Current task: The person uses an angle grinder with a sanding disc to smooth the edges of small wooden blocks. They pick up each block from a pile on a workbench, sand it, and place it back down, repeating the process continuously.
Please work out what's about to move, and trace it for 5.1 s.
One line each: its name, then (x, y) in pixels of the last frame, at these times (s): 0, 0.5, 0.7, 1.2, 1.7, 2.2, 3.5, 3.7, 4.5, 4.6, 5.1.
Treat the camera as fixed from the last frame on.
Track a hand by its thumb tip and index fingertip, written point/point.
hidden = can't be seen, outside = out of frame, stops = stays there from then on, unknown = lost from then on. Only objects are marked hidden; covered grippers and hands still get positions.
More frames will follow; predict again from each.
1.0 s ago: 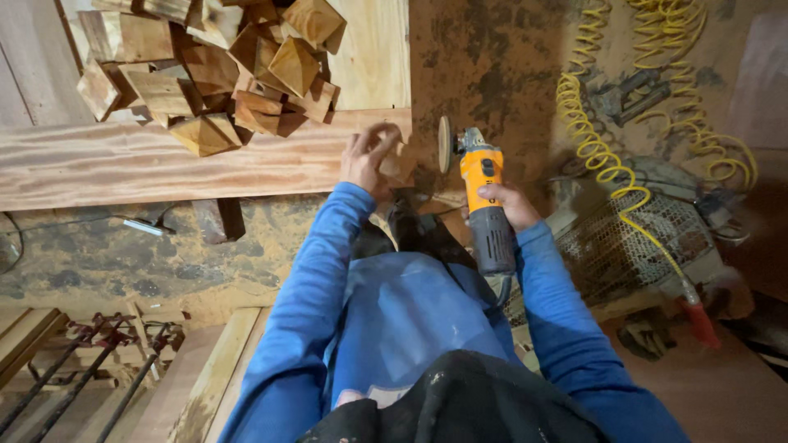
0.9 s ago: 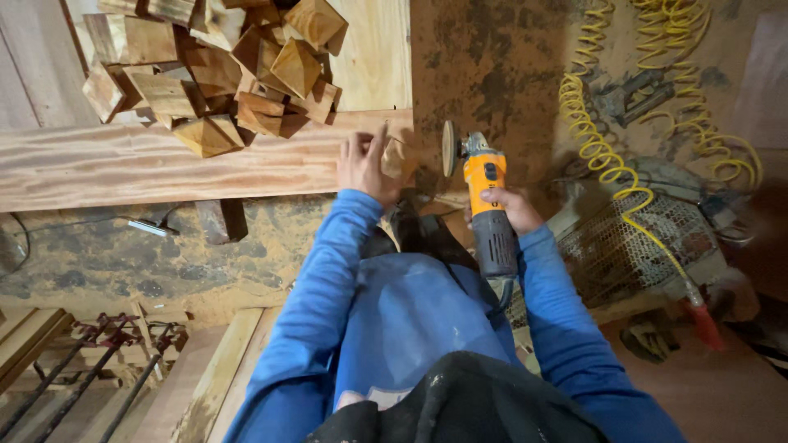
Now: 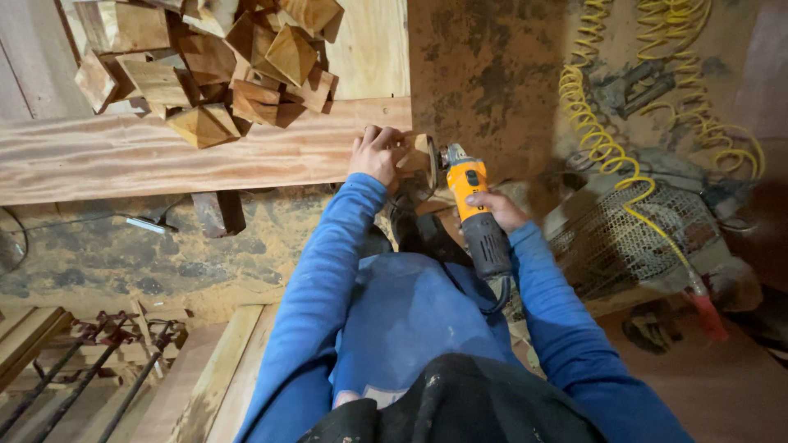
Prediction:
orange angle grinder with sanding disc: (469, 197) (482, 169) (500, 172) (498, 175) (487, 187) (490, 203) (524, 212) (554, 204) (448, 207) (442, 206) (435, 203)
small wooden block: (414, 153) (413, 149) (396, 147) outside hidden hidden hidden hidden hidden hidden hidden
small wooden block: hidden hidden hidden hidden hidden hidden outside outside (361, 151) (361, 151) (369, 154)
left hand: (408, 176)/(410, 149) (399, 163)/(410, 149) (396, 154)/(401, 127) outside (177, 78)/(107, 48) outside outside outside (346, 154)/(342, 135) (348, 159)/(343, 134) (363, 177)/(360, 135)
right hand: (472, 199)/(459, 201) (486, 178)/(472, 171) (506, 183)/(487, 172) (504, 183)/(484, 170) (487, 204)/(476, 174) (494, 226)/(483, 193) (525, 246)/(513, 208) (554, 230)/(540, 186) (426, 223)/(445, 187) (420, 222)/(441, 188) (412, 215)/(441, 188)

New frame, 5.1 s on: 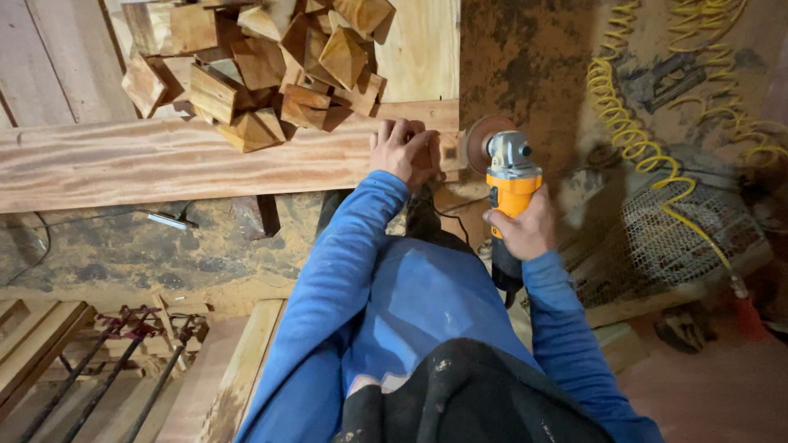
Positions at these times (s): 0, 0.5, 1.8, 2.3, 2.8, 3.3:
orange angle grinder with sanding disc: (512, 199) (502, 200) (495, 199) (506, 199) stops

